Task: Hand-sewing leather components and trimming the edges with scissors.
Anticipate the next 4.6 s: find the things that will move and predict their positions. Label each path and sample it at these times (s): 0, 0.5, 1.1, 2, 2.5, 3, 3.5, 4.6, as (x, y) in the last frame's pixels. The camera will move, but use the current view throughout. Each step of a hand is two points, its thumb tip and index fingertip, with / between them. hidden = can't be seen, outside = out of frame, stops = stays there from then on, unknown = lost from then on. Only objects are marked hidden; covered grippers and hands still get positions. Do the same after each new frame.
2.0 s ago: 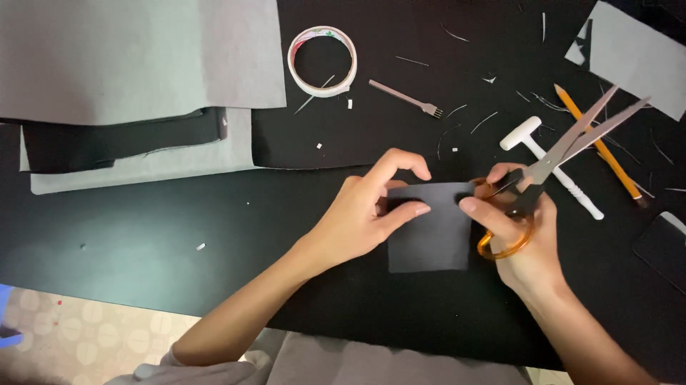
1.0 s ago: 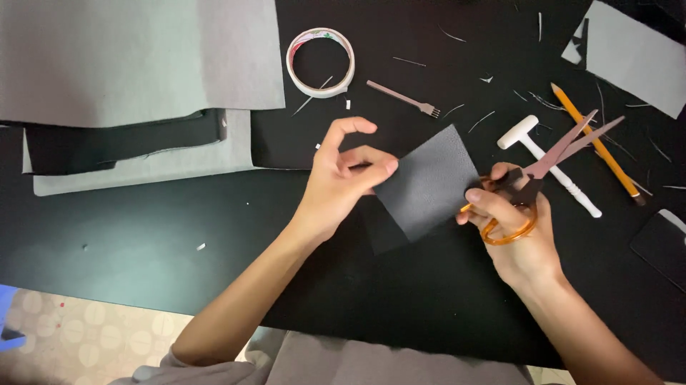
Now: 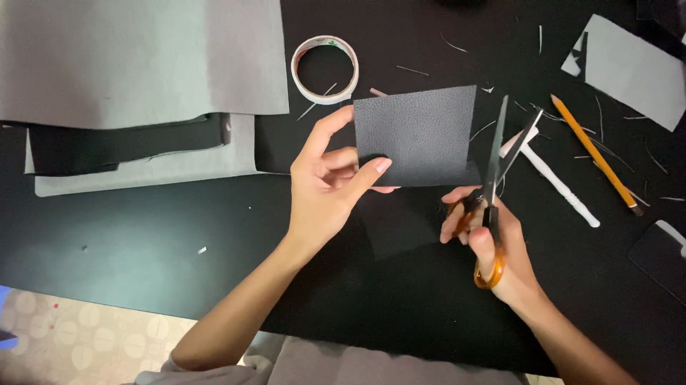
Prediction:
dark grey leather rectangle: (414, 138) (421, 146) (419, 144) (424, 151) (420, 146) (413, 139) (410, 136) (421, 148)
orange-handled scissors: (490, 192) (473, 203) (474, 198) (477, 203) (475, 203) (469, 206) (467, 203) (472, 199)
left hand: (383, 164)/(362, 111) (391, 171)/(357, 100) (393, 175)/(359, 101) (395, 177)/(366, 105) (393, 176)/(361, 101) (385, 170)/(347, 97) (382, 169)/(346, 95) (395, 177)/(368, 105)
right hand: (475, 226)/(445, 197) (459, 251)/(447, 218) (452, 245)/(456, 221) (466, 249)/(453, 222) (460, 253)/(455, 222) (454, 256)/(453, 227) (444, 249)/(453, 224) (439, 232)/(459, 221)

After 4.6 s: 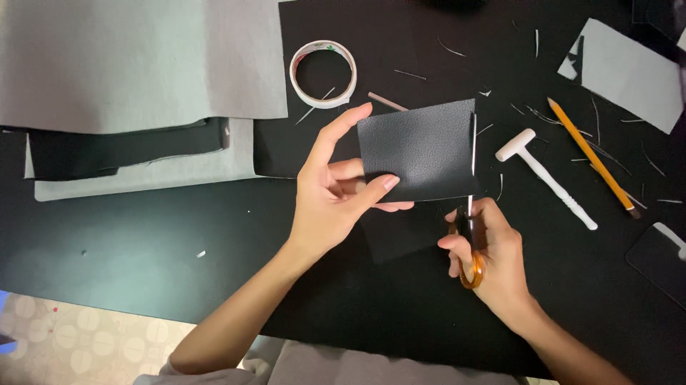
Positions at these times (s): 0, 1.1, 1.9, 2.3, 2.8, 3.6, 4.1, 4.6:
dark grey leather rectangle: (418, 153) (432, 177) (417, 208) (428, 176) (382, 136) (389, 144) (388, 144) (384, 141)
orange-handled scissors: (469, 203) (484, 195) (533, 182) (538, 183) (455, 213) (451, 217) (452, 216) (452, 212)
left hand: (393, 182)/(366, 110) (406, 196)/(395, 129) (403, 203)/(399, 145) (417, 204)/(431, 175) (386, 181)/(382, 130) (394, 189)/(390, 136) (395, 190)/(391, 134) (394, 189)/(387, 131)
right hand: (437, 236)/(457, 225) (460, 230)/(463, 215) (465, 220)/(482, 190) (474, 213)/(487, 191) (446, 261)/(439, 236) (444, 275)/(439, 237) (442, 271)/(440, 237) (434, 265)/(446, 236)

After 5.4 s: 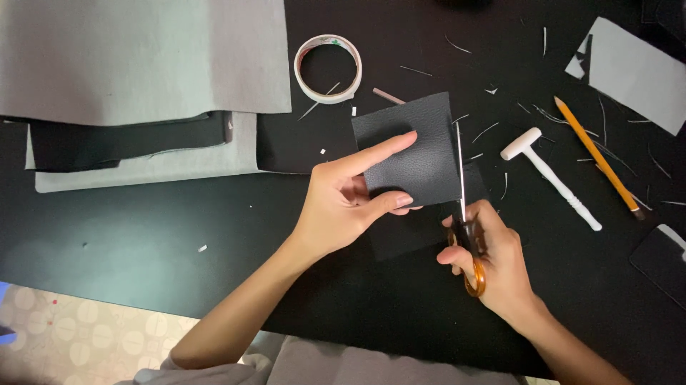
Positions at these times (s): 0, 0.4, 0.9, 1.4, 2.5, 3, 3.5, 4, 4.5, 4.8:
dark grey leather rectangle: (407, 153) (416, 161) (420, 168) (420, 169) (429, 180) (430, 181) (431, 182) (434, 195) (440, 183) (453, 168)
orange-handled scissors: (463, 209) (474, 205) (469, 209) (471, 205) (476, 202) (477, 199) (479, 198) (551, 179) (541, 181) (550, 179)
left hand: (410, 198)/(409, 140) (414, 204)/(417, 148) (418, 210)/(424, 156) (419, 210)/(425, 155) (424, 220)/(434, 166) (423, 220)/(434, 167) (424, 222)/(435, 168) (416, 205)/(406, 151) (400, 171)/(394, 132) (404, 179)/(416, 160)
right hand: (440, 255)/(452, 230) (452, 249)/(453, 226) (459, 262)/(449, 228) (453, 255)/(454, 226) (460, 250)/(458, 225) (451, 242)/(469, 227) (448, 235)/(470, 222) (481, 210)/(504, 181) (474, 214)/(492, 187) (480, 205)/(503, 181)

